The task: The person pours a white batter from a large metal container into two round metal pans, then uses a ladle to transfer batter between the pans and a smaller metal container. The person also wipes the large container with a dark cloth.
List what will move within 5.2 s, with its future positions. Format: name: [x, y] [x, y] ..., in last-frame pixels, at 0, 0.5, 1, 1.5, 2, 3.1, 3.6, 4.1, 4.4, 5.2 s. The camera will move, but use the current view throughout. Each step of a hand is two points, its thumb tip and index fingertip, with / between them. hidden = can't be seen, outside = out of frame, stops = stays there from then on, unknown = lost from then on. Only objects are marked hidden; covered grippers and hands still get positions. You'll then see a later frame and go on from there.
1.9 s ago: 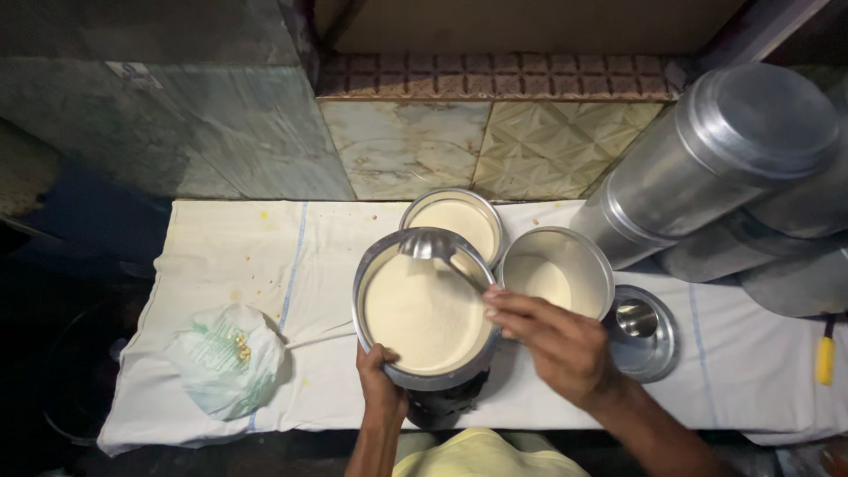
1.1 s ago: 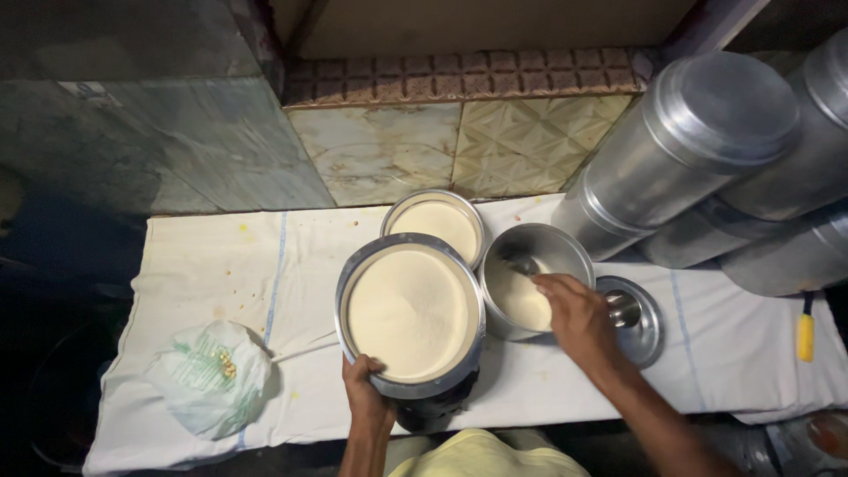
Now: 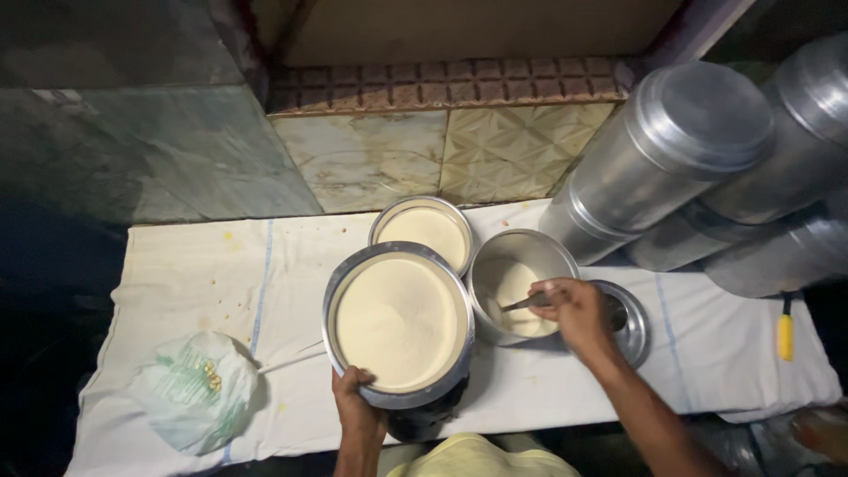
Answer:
steel ladle: [527, 303] [553, 293] [545, 275] [432, 336] [498, 279] [517, 298] [565, 290] [505, 293] [437, 332] [532, 287]
wide round metal pot: [399, 325] [399, 324] [401, 321] [401, 322] [400, 319] [400, 323] [400, 324] [405, 320] [405, 322] [381, 333]
left hand: [365, 372]/[359, 356] [365, 374]/[360, 359] [365, 374]/[361, 343] [363, 375]/[360, 345] [365, 373]/[359, 340] [364, 374]/[358, 349] [362, 371]/[359, 346] [367, 374]/[363, 344] [367, 374]/[363, 337] [345, 382]/[343, 368]
right hand: [547, 280]/[532, 285] [620, 277]/[602, 284] [620, 261]/[598, 267] [470, 362]/[453, 349] [574, 285]/[552, 285] [552, 282]/[538, 281] [631, 279]/[611, 285] [568, 287]/[545, 288] [490, 372]/[471, 361] [542, 284]/[535, 278]

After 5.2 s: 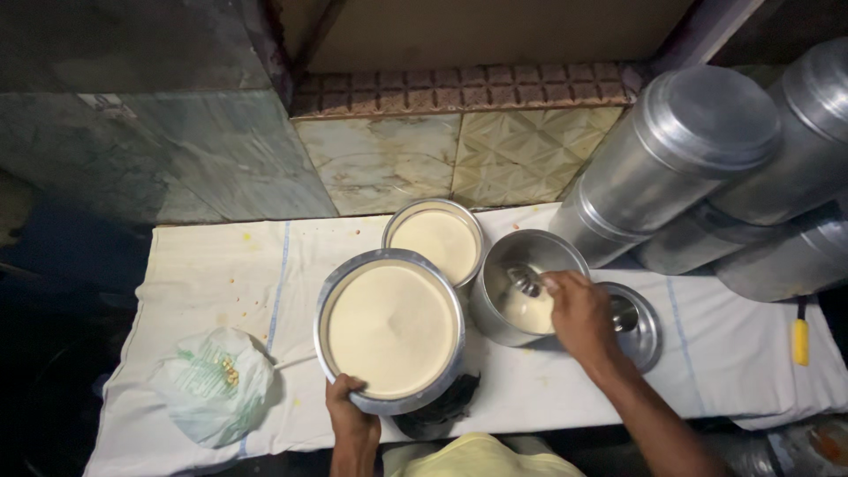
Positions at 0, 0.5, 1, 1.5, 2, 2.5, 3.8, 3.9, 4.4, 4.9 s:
steel ladle: [541, 285] [549, 290] [585, 281] [439, 299] [360, 283] [341, 295] [435, 354] [444, 370] [456, 377] [464, 364]
wide round metal pot: [390, 331] [374, 338] [383, 333] [364, 330] [345, 295] [355, 286] [339, 282] stops
left hand: [355, 379]/[352, 366] [341, 391]/[338, 379] [349, 381]/[346, 367] [333, 380]/[323, 352] [311, 338]/[302, 306] [303, 315]/[303, 304] [433, 343]/[438, 346] [441, 355]/[446, 359] [454, 365]/[447, 367] [452, 295]/[453, 291]
right hand: [551, 282]/[544, 276] [593, 271]/[578, 278] [658, 273]/[637, 278] [484, 285]/[472, 288] [377, 292]/[370, 281] [359, 318]/[341, 303] [519, 351]/[527, 333] [542, 351]/[574, 319] [539, 343]/[546, 344] [528, 244]/[550, 250]

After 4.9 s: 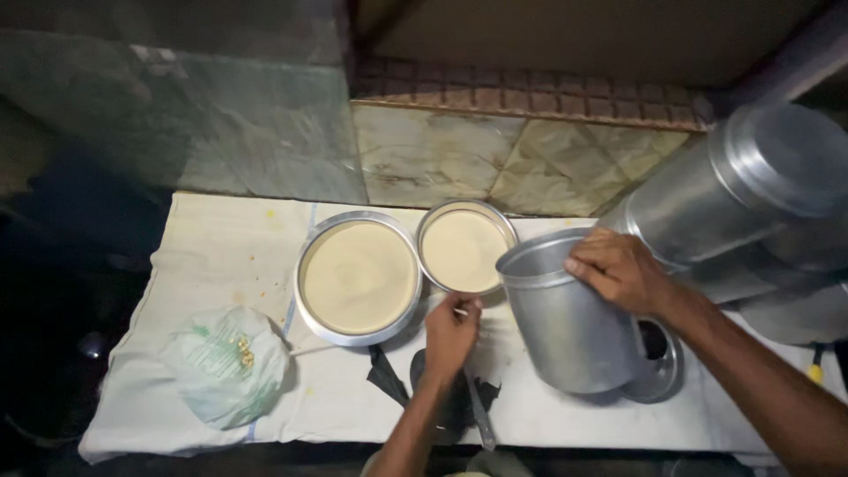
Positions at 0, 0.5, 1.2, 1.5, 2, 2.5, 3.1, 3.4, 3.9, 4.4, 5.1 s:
open tall metal canister: [572, 313] [565, 259] [558, 264] [554, 262] [560, 265] [558, 260] [556, 260] [556, 259] [561, 262] stops
left hand: [475, 304]/[475, 300] [426, 267]/[425, 255] [434, 271]/[420, 244] [436, 265]/[422, 240] [434, 259]/[426, 236] [436, 262]/[428, 239] [439, 264]/[432, 242] [438, 264]/[432, 243] [423, 268]/[427, 244] [422, 267]/[422, 248] [420, 266]/[419, 247]
right hand: [569, 263]/[589, 272] [500, 215]/[536, 219] [485, 217]/[517, 218] [476, 213]/[513, 214] [487, 216]/[523, 216] [490, 210]/[524, 216] [487, 209]/[517, 217] [488, 212]/[524, 218] [485, 213]/[517, 215] [487, 213]/[524, 214] [490, 207]/[517, 211]

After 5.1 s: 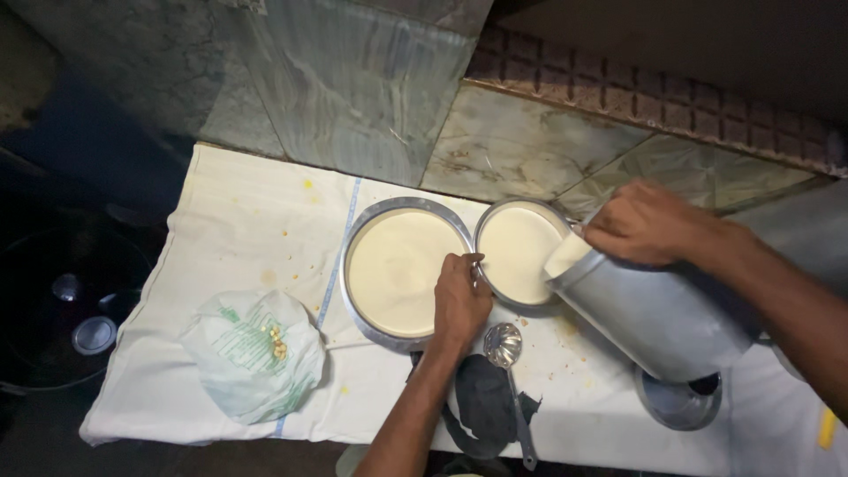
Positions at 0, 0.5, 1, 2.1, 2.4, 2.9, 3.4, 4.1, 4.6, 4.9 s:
open tall metal canister: [653, 299] [645, 295] [606, 276] [513, 276] [514, 279] [520, 290] [528, 284] [524, 275] [533, 284] [515, 281]
left hand: [479, 278]/[481, 256] [461, 279]/[461, 256] [379, 287]/[368, 260] [385, 292]/[373, 266] stops
right hand: [588, 232]/[613, 239] [588, 232]/[622, 239] [558, 232]/[593, 230] [425, 237]/[458, 229] [426, 239]/[462, 230] [431, 246]/[473, 235] [427, 238]/[461, 228] [422, 230]/[448, 228] [424, 236]/[462, 225] [418, 236]/[459, 227]

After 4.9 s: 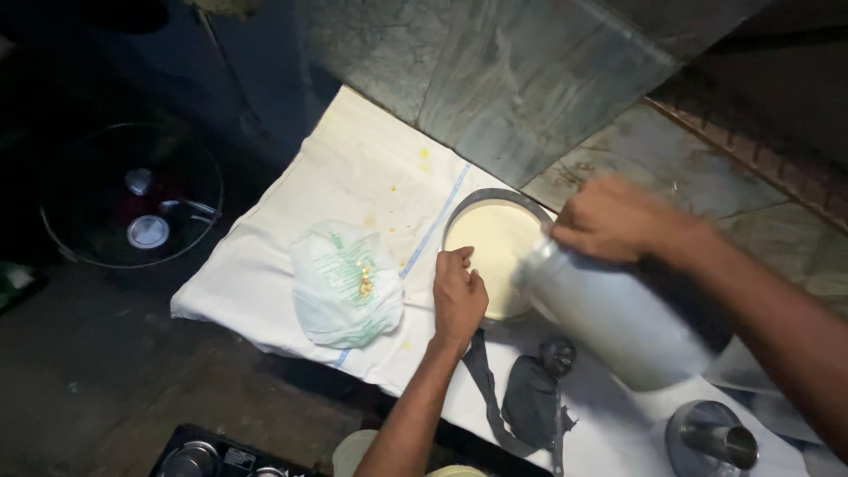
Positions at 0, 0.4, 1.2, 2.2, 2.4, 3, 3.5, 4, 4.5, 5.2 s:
open tall metal canister: [625, 307] [635, 323] [596, 273] outside [685, 465] [712, 437] [722, 433] [722, 433] [722, 433] [731, 464]
dark cloth: [530, 400] [530, 400] [530, 400] [530, 400] [530, 400] [530, 400] [530, 410] [620, 425] [761, 446] [617, 398]
left hand: [475, 274]/[473, 250] [472, 272]/[472, 248] [468, 237]/[470, 220] [723, 463]/[715, 404] [665, 450]/[673, 401] [651, 434]/[644, 384] [525, 420]/[526, 382] [598, 433]/[601, 396] [745, 397]/[734, 356] [713, 421]/[747, 399]
right hand: [552, 232]/[587, 239] [549, 236]/[586, 241] [604, 155]/[607, 195] outside outside outside outside outside/[652, 430] [748, 462]/[764, 422] [597, 407]/[592, 390]

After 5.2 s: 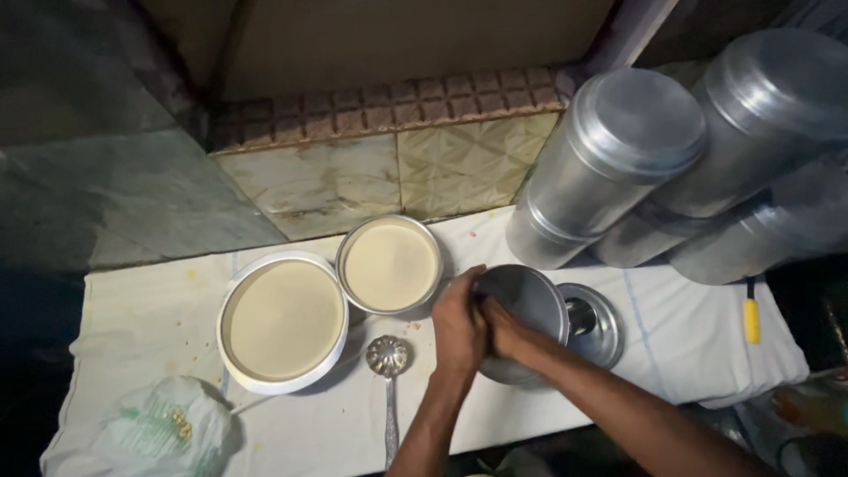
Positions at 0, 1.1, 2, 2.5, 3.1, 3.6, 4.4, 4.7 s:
open tall metal canister: [510, 323] [508, 328] [507, 323] [508, 325] [508, 326] [529, 330] [530, 324] [542, 329]
dark cloth: [490, 315] [496, 317] [497, 307] [486, 320] [522, 317] [527, 330] [549, 317] [546, 314]
left hand: [469, 304]/[481, 267] [475, 309]/[489, 268] [473, 308]/[487, 269] [478, 310]/[488, 271] [502, 316]/[513, 278] [513, 304]/[526, 281] [518, 308]/[528, 285] [533, 316]/[538, 286]
right hand: [478, 337]/[473, 324] [475, 330]/[472, 314] [477, 335]/[471, 324] [458, 324]/[453, 305] [479, 341]/[477, 309] [544, 384]/[528, 360] [571, 309]/[552, 297] [512, 363]/[502, 354]

